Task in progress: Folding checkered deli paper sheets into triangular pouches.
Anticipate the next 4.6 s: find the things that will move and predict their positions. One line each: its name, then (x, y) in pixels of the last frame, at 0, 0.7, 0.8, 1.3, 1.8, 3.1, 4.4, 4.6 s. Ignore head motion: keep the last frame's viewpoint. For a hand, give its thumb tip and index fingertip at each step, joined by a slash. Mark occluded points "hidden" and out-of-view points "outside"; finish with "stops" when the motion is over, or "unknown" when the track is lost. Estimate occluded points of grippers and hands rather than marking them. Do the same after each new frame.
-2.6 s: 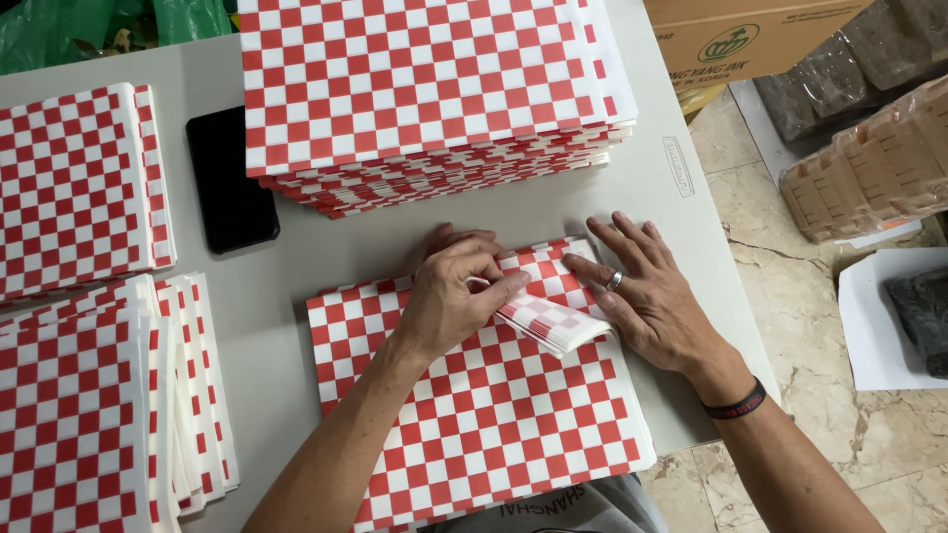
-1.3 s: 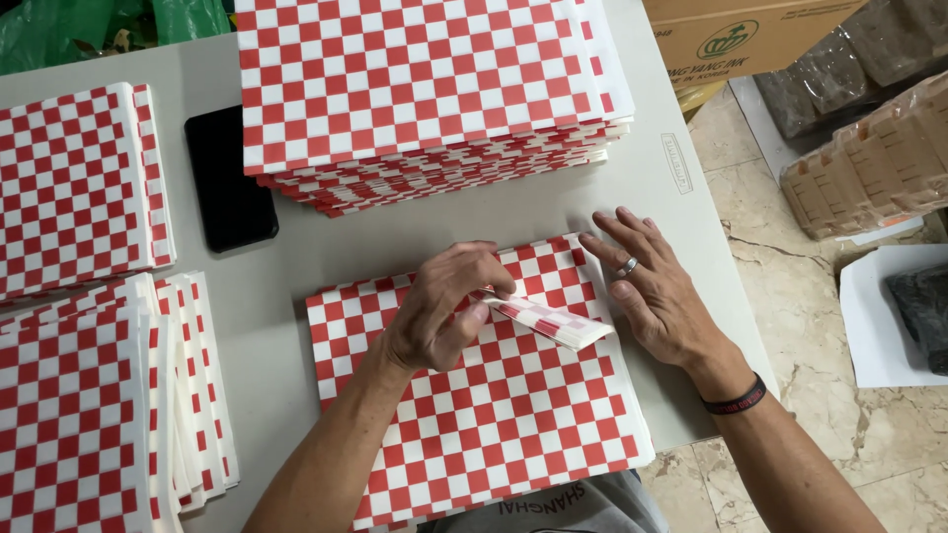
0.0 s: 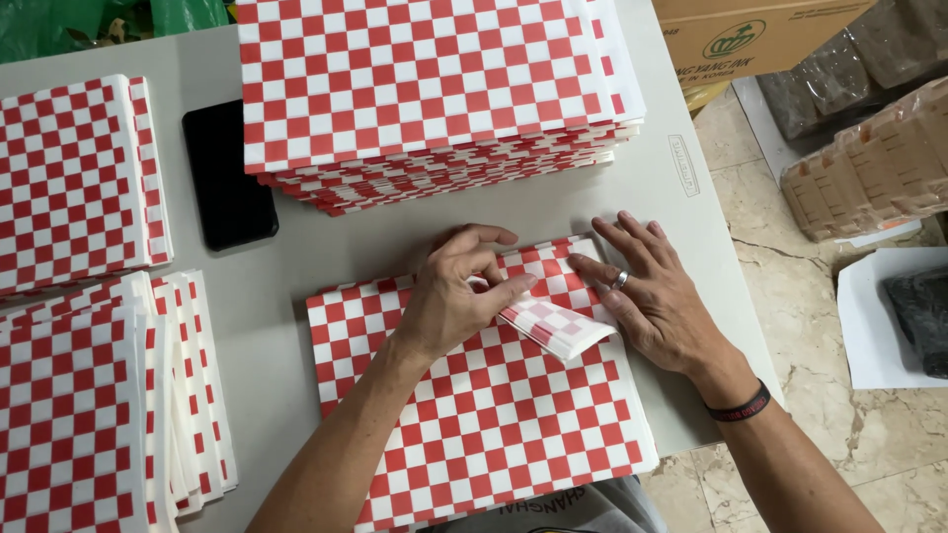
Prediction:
left hand: (530, 284)/(496, 296) (531, 271)/(506, 298) (532, 279)/(502, 293) (536, 293)/(516, 256) (529, 282)/(502, 294) (533, 281)/(509, 261) (532, 277)/(503, 295) (530, 279)/(499, 295)
right hand: (602, 291)/(571, 255) (615, 288)/(581, 255) (609, 290)/(578, 256) (628, 289)/(595, 230) (607, 290)/(578, 254) (619, 289)/(590, 237) (602, 294)/(574, 259) (608, 297)/(576, 254)

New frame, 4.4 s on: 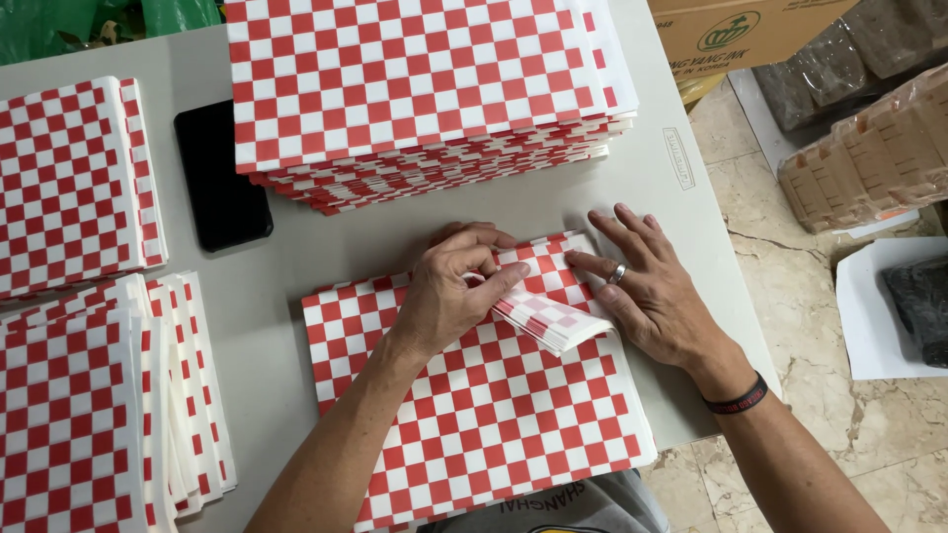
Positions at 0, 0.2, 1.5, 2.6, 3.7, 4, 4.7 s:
left hand: (526, 272)/(497, 290) (524, 274)/(494, 291) (522, 282)/(522, 275) (523, 289)/(516, 252) (521, 275)/(499, 289) (526, 280)/(517, 270) (524, 281)/(499, 290)
right hand: (597, 288)/(568, 253) (602, 291)/(570, 248) (615, 277)/(585, 233) (620, 280)/(588, 224) (599, 288)/(570, 253) (610, 286)/(579, 235) (599, 291)/(572, 244)

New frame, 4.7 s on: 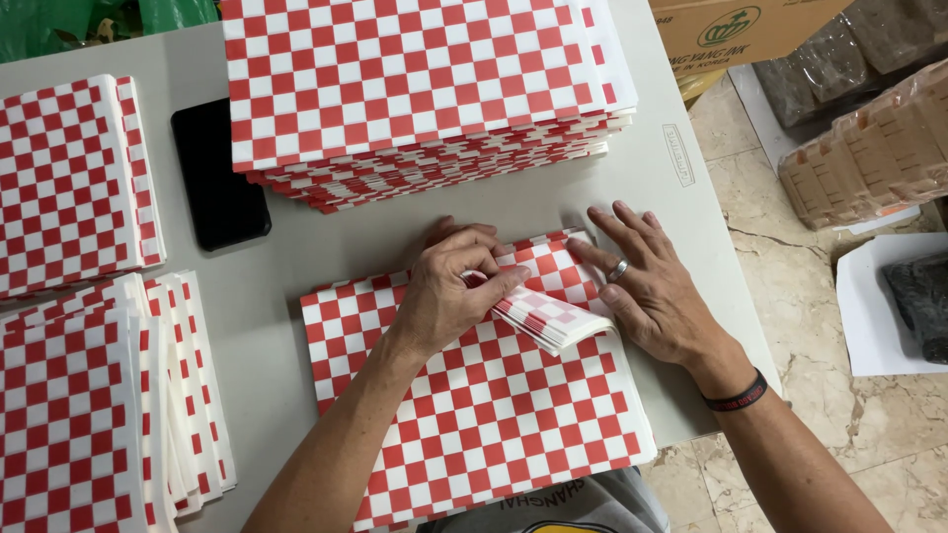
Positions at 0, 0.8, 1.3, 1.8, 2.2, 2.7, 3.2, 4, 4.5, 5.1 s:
left hand: (523, 279)/(498, 288) (524, 274)/(495, 292) (527, 275)/(513, 265) (524, 279)/(498, 294) (523, 277)/(497, 285) (527, 270)/(499, 289) (527, 276)/(507, 258) (523, 273)/(502, 260) (525, 262)/(494, 287) (522, 263)/(496, 293)
right hand: (598, 289)/(571, 242) (596, 281)/(573, 245) (609, 281)/(585, 222) (597, 280)/(570, 245) (600, 288)/(570, 239) (597, 280)/(570, 246) (614, 276)/(583, 227) (618, 279)/(584, 227) (592, 289)/(563, 248) (607, 277)/(574, 247)

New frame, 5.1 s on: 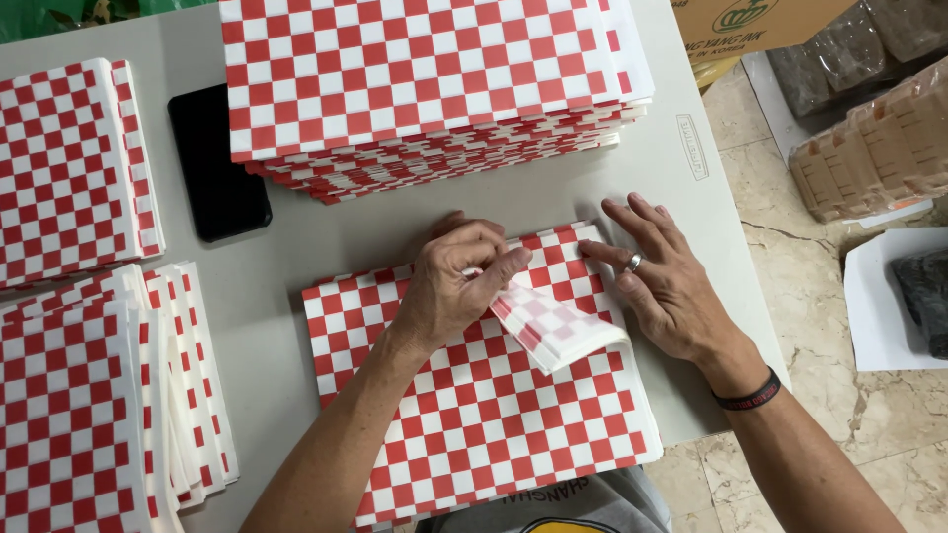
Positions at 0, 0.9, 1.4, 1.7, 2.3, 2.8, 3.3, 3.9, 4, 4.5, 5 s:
left hand: (529, 260)/(501, 290) (533, 266)/(499, 285) (533, 258)/(507, 279) (532, 264)/(499, 286) (530, 258)/(504, 286) (533, 263)/(511, 273) (532, 265)/(501, 283) (533, 261)/(496, 286) (532, 260)/(499, 284) (532, 259)/(510, 275) (534, 264)/(500, 281)
right hand: (617, 275)/(583, 243) (613, 278)/(578, 243) (630, 270)/(594, 225) (613, 278)/(581, 243) (617, 277)/(584, 242) (620, 279)/(588, 226) (606, 283)/(576, 244) (614, 279)/(582, 239) (609, 282)/(579, 241) (624, 278)/(589, 229) (610, 286)/(576, 244)

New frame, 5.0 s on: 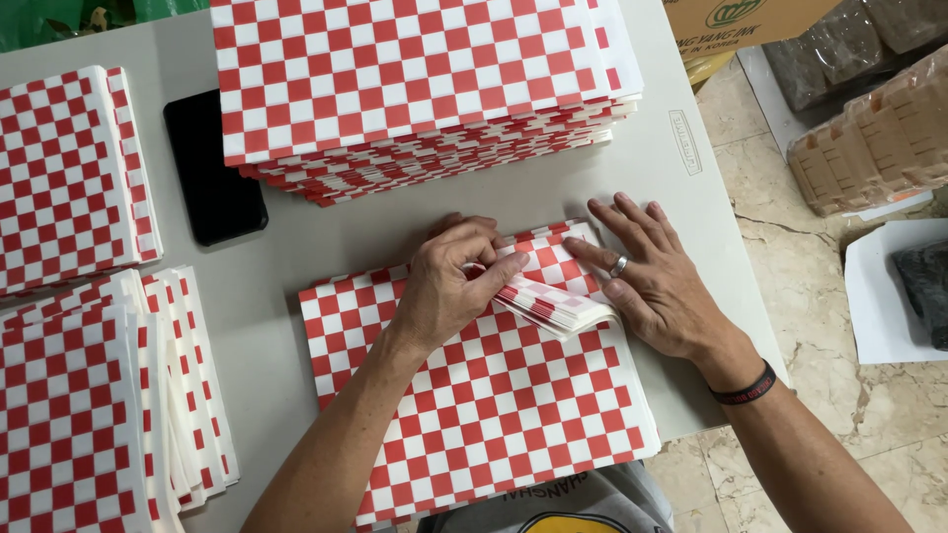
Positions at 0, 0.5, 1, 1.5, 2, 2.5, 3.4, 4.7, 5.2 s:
red-and-white checkered deli paper sheets: (484, 366) (485, 364) (485, 365) (486, 366) (485, 365) (487, 365) (486, 365) (484, 375) (483, 385)
left hand: (526, 261)/(494, 279) (525, 259)/(493, 283) (525, 253)/(500, 274) (524, 259)/(493, 280) (525, 257)/(491, 285) (525, 262)/(499, 235) (527, 265)/(508, 250) (519, 282)/(517, 270) (521, 286)/(521, 273)
right hand: (603, 282)/(568, 241) (606, 277)/(573, 236) (611, 274)/(581, 222) (600, 284)/(566, 241) (608, 274)/(575, 236) (620, 274)/(588, 219) (628, 272)/(588, 220) (629, 307)/(608, 248) (609, 311)/(611, 262)

